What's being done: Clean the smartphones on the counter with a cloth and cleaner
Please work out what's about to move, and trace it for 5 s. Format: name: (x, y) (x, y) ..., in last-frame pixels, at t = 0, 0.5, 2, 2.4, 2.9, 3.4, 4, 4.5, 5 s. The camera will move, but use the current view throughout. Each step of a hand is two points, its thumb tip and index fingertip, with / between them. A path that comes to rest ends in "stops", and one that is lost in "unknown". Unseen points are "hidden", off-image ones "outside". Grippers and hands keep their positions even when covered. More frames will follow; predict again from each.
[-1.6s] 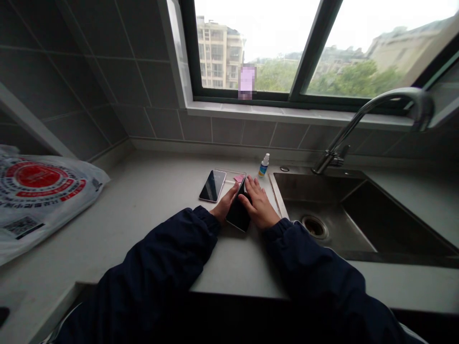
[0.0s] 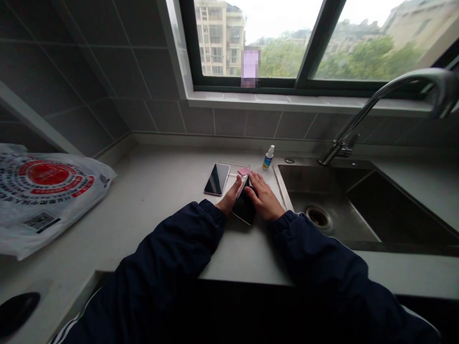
black smartphone: (247, 201) (247, 200) (248, 202) (247, 200) (244, 191) (247, 200) (247, 200) (245, 191) (246, 201)
left hand: (240, 176)/(258, 174) (240, 175)/(257, 173) (239, 175)/(256, 175) (237, 174)/(254, 175) (225, 172)/(254, 184) (234, 174)/(254, 177) (236, 174)/(255, 177) (227, 173)/(255, 181) (234, 173)/(255, 178)
right hand: (246, 188)/(247, 173) (245, 188)/(247, 173) (243, 192)/(242, 175) (242, 192)/(241, 176) (234, 208)/(226, 191) (247, 188)/(243, 172) (249, 188)/(248, 170) (237, 208)/(230, 188) (246, 191)/(243, 174)

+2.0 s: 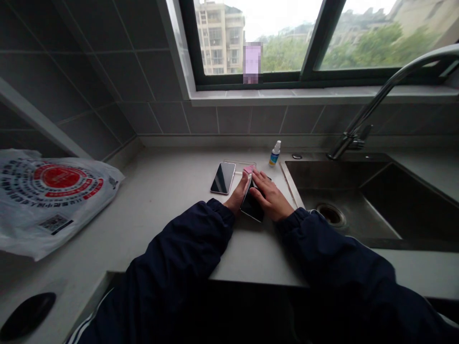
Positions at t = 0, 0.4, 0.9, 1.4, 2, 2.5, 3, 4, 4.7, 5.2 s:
black smartphone: (255, 199) (255, 197) (251, 188) (254, 197) (254, 197) (252, 188) (254, 198) (253, 196) (250, 186) (251, 191)
left hand: (245, 171)/(263, 170) (243, 171)/(261, 171) (231, 169)/(261, 181) (240, 170)/(261, 174) (242, 171)/(262, 173) (233, 170)/(263, 177) (240, 170)/(262, 174) (240, 170)/(261, 172) (229, 168)/(259, 174) unknown
right hand: (250, 188)/(248, 171) (249, 189)/(247, 172) (241, 205)/(232, 188) (254, 185)/(249, 168) (256, 184)/(254, 166) (245, 205)/(236, 185) (254, 188)/(249, 170) (255, 187)/(250, 170) (244, 210)/(235, 190) (245, 210)/(234, 193)

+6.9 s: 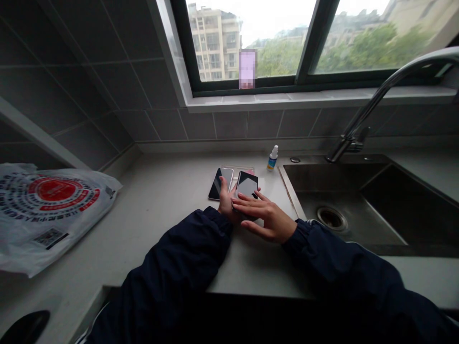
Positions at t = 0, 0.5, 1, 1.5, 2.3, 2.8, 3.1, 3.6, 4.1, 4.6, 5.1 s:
black smartphone: (247, 193) (252, 199) (253, 202) (255, 207) (254, 202) (258, 207) (254, 202) stops
small white cleaning cloth: hidden hidden hidden (262, 181) (270, 184) (270, 184) stops
left hand: (221, 177)/(253, 181) (231, 177)/(260, 178) (240, 176)/(263, 178) (252, 185)/(269, 192) (248, 183)/(269, 189) (255, 189)/(273, 195) (250, 185)/(270, 190) (249, 184)/(268, 187) (249, 183)/(266, 186) stops
right hand: (243, 225)/(230, 207) (249, 203)/(240, 185) (258, 189)/(256, 171) (263, 186)/(259, 171) (268, 179)/(266, 173) (268, 178)/(266, 176) (268, 177)/(267, 176) (269, 176)/(268, 178) (268, 177)/(268, 178) (269, 177)/(263, 175) (268, 177)/(261, 178)

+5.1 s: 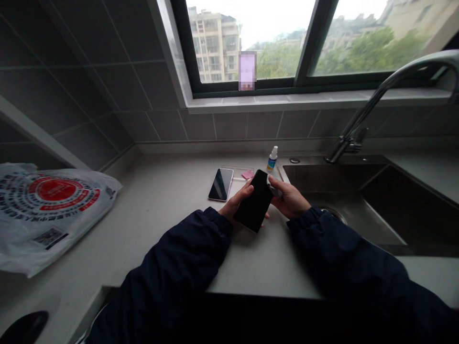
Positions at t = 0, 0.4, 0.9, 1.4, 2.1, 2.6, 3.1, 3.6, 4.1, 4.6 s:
black smartphone: (255, 201) (255, 201) (255, 199) (256, 205) (255, 201) (251, 194) (251, 196) (249, 195) (246, 192) (252, 203)
small white cleaning cloth: (273, 186) (272, 184) (273, 183) (269, 182) (271, 182) (275, 181) (269, 180) (255, 182) (247, 194) hidden
left hand: (251, 185)/(264, 183) (250, 184)/(262, 180) (252, 183)/(262, 178) (254, 188)/(265, 183) (252, 185)/(265, 182) (247, 181)/(259, 179) (243, 179)/(264, 183) (241, 178)/(259, 179) (232, 175)/(251, 173) (243, 178)/(261, 176)
right hand: (268, 177)/(261, 178) (269, 176)/(266, 178) (269, 175)/(271, 177) (266, 179)/(262, 175) (268, 177)/(269, 178) (274, 175)/(275, 175) (272, 173)/(264, 171) (256, 191)/(249, 180) (251, 205)/(242, 192) (254, 196)/(249, 178)

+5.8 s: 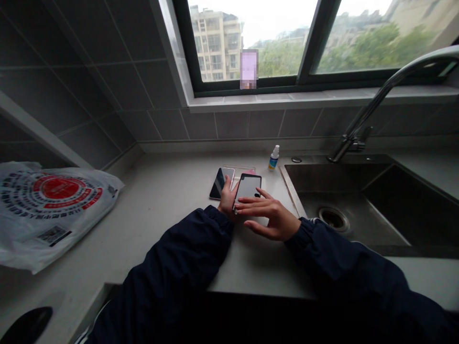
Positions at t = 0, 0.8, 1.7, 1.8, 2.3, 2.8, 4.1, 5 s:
right hand: (247, 224)/(236, 215) (260, 189)/(255, 176) (246, 218)/(235, 197) (246, 216)/(236, 194) (255, 195)/(252, 173) (254, 196)/(253, 173) (253, 197)/(251, 175) (246, 217)/(236, 201)

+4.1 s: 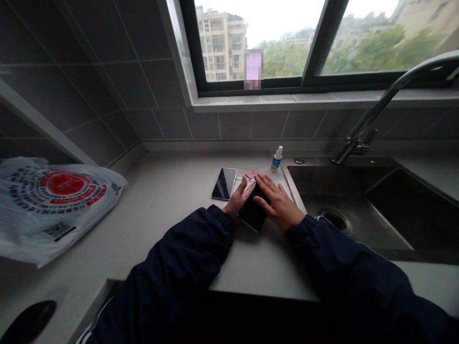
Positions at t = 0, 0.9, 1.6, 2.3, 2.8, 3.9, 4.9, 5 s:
left hand: (245, 176)/(266, 177) (232, 175)/(263, 182) unknown
right hand: (256, 198)/(254, 175) (248, 217)/(239, 201) (246, 218)/(242, 215) (246, 221)/(241, 219) (250, 213)/(244, 208) (258, 198)/(251, 192) (267, 186)/(263, 172) (266, 186)/(263, 171)

